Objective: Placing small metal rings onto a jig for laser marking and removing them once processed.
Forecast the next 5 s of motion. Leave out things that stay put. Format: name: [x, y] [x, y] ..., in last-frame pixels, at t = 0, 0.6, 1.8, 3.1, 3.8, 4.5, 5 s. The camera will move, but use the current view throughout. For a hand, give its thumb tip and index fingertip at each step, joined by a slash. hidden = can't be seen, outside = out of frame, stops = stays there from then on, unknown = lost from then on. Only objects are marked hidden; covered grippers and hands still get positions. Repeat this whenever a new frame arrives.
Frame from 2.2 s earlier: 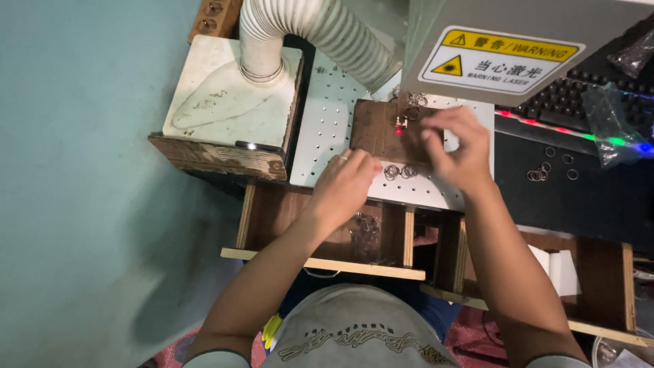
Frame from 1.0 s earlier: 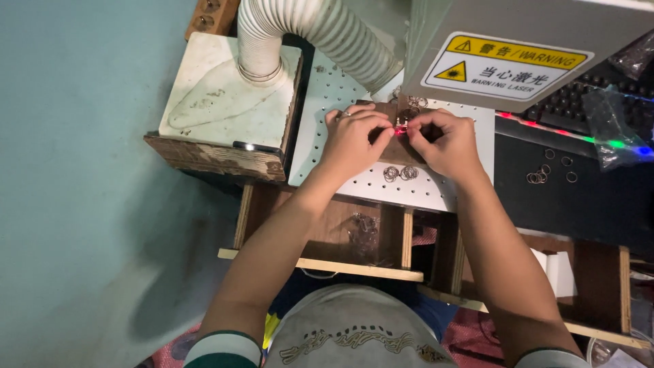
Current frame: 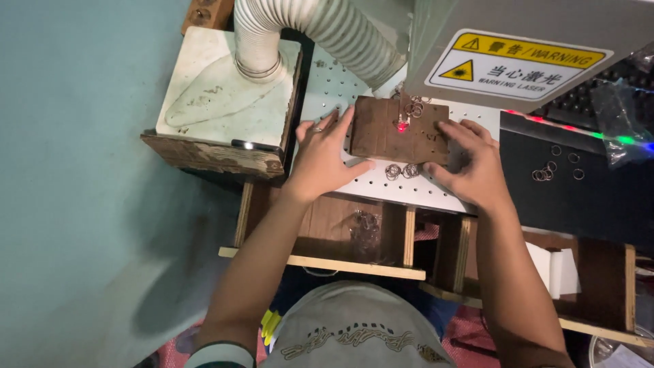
small metal ring: hidden hidden hidden [394, 156] [401, 130] stops
left hand: [371, 164]/[353, 112] [366, 162]/[352, 118] [366, 166]/[352, 114] [389, 161]/[390, 155] [388, 131]/[387, 122] [393, 128]/[394, 125] [382, 155]/[361, 111]
right hand: [428, 170]/[442, 126] [425, 170]/[439, 129] [437, 133]/[438, 111] [396, 159]/[398, 152] [411, 129]/[413, 125] [412, 129]/[409, 125] [430, 156]/[444, 119]

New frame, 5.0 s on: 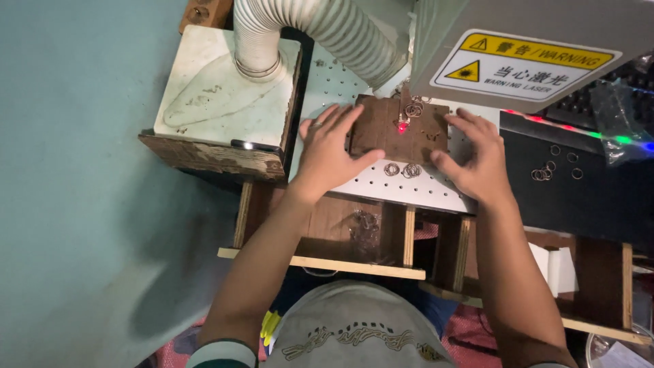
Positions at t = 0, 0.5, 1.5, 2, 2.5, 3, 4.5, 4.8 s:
small metal ring: [404, 125] [404, 125] [404, 125] [404, 125] [405, 130] [437, 212] hidden hidden
left hand: [382, 154]/[362, 108] [367, 159]/[353, 112] [368, 158]/[352, 112] [370, 164]/[349, 107] [382, 151]/[383, 139] [423, 210]/[428, 206] [368, 155]/[373, 137] [370, 158]/[372, 140]
right hand: [431, 154]/[445, 117] [425, 170]/[440, 128] [424, 170]/[442, 129] [441, 131]/[447, 112] [410, 134]/[411, 133] [439, 215]/[473, 214] [424, 134]/[428, 132] [416, 178]/[424, 165]

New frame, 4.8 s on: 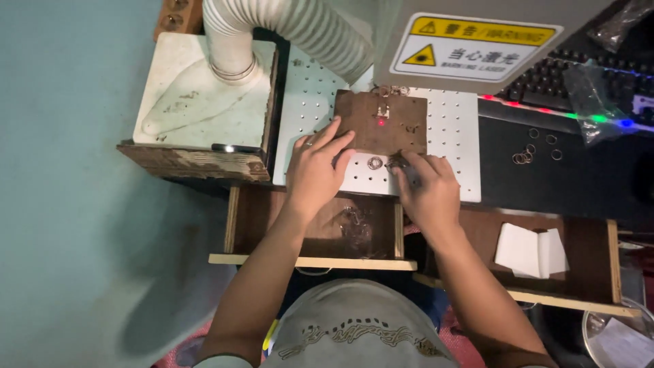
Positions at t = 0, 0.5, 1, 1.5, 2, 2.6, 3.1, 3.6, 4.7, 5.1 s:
small metal ring: [394, 164] [418, 157] [402, 170] [392, 153] [381, 127] [381, 120] stops
left hand: [352, 153]/[353, 135] [352, 153]/[352, 138] [393, 174]/[397, 169] [383, 152]/[387, 151] [370, 130]/[372, 124] [368, 124]/[369, 119] [370, 122]/[370, 114] [355, 160]/[333, 113] stops
right hand: [399, 171]/[405, 157] [416, 160]/[418, 150] [402, 176]/[410, 163] [394, 159]/[395, 153] [386, 126]/[392, 123] [391, 119]/[389, 116] [392, 123]/[393, 112] [403, 162]/[412, 119] stops

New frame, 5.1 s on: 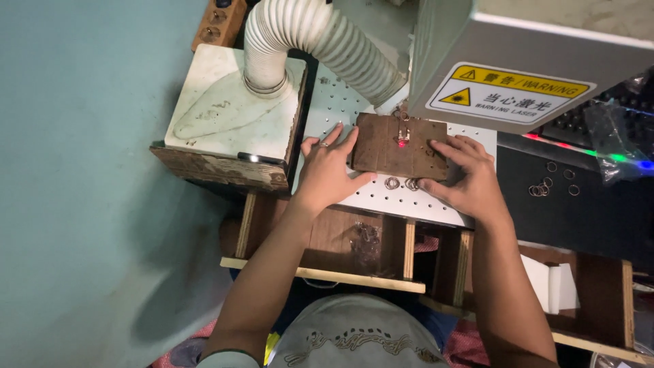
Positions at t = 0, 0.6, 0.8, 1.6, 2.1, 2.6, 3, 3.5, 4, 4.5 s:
small metal ring: [403, 141] [403, 141] [404, 139] [423, 118] hidden hidden hidden hidden hidden hidden
small metal ring: hidden hidden hidden [393, 181] [390, 161] [404, 151] [403, 143] stops
left hand: [372, 178]/[355, 130] [371, 178]/[358, 128] [370, 179]/[370, 139] [389, 189]/[391, 188] [381, 163]/[385, 157] [399, 152]/[403, 148] [395, 142]/[396, 129] [390, 144]/[392, 141] [393, 143]/[394, 141] [373, 178]/[357, 130]
right hand: [422, 185]/[434, 143] [435, 162]/[437, 131] [406, 143]/[405, 135] [426, 128]/[426, 119] [402, 162]/[400, 156] [400, 160]/[402, 161] [408, 150]/[416, 147] [413, 146]/[412, 140] [411, 144]/[408, 139] [425, 188]/[440, 147]

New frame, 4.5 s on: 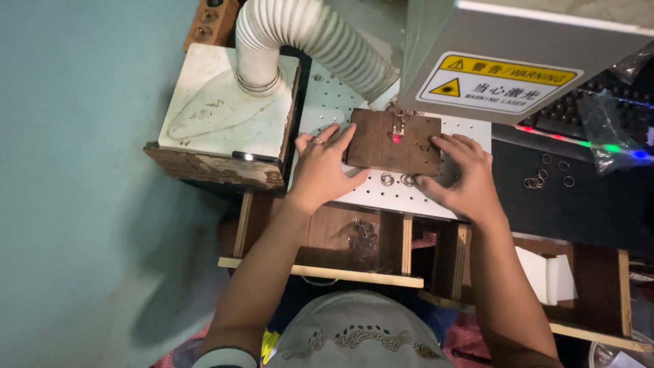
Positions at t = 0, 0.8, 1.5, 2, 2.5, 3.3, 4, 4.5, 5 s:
small metal ring: [396, 136] [396, 136] [396, 136] [396, 136] [405, 110] hidden hidden hidden hidden
small metal ring: hidden hidden hidden hidden [391, 176] [387, 158] [401, 155] [397, 136] [396, 138]
left hand: [369, 172]/[352, 125] [367, 170]/[354, 126] [370, 171]/[351, 125] [373, 171]/[348, 121] [392, 187]/[390, 185] [376, 159]/[380, 156] [396, 155]/[399, 149] [388, 135]/[388, 131] [384, 137]/[386, 134]
right hand: [421, 181]/[435, 140] [424, 176]/[436, 138] [426, 179]/[438, 137] [427, 132]/[419, 113] [409, 118]/[408, 112] [403, 156]/[403, 149] [403, 153]/[405, 153] [410, 141]/[406, 139] [402, 147]/[399, 144]

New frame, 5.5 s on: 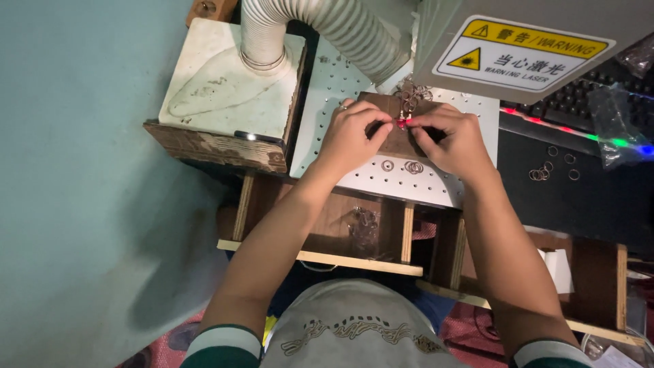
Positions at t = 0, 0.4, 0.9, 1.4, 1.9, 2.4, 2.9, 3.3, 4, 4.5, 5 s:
small metal ring: [402, 123] [403, 122] [404, 122] [403, 122] [403, 122] [403, 122] [403, 122] [403, 122] [430, 94] hidden hidden
left hand: [391, 125]/[391, 122] [393, 124]/[393, 122] [399, 123]/[399, 119] [382, 157]/[362, 104] [372, 154]/[357, 107] [371, 155]/[356, 107] [371, 157]/[355, 107] [373, 163]/[354, 104] [399, 173]/[393, 172] [377, 178]/[380, 175] [387, 169]/[387, 166]
right hand: [414, 130]/[410, 125] [414, 126]/[413, 121] [413, 123]/[412, 118] [433, 151]/[448, 113] [426, 159]/[444, 120] [426, 160]/[444, 121] [429, 159]/[446, 121] [459, 126]/[459, 106] [429, 99]/[427, 94] [422, 124]/[420, 124] [438, 120]/[431, 123]

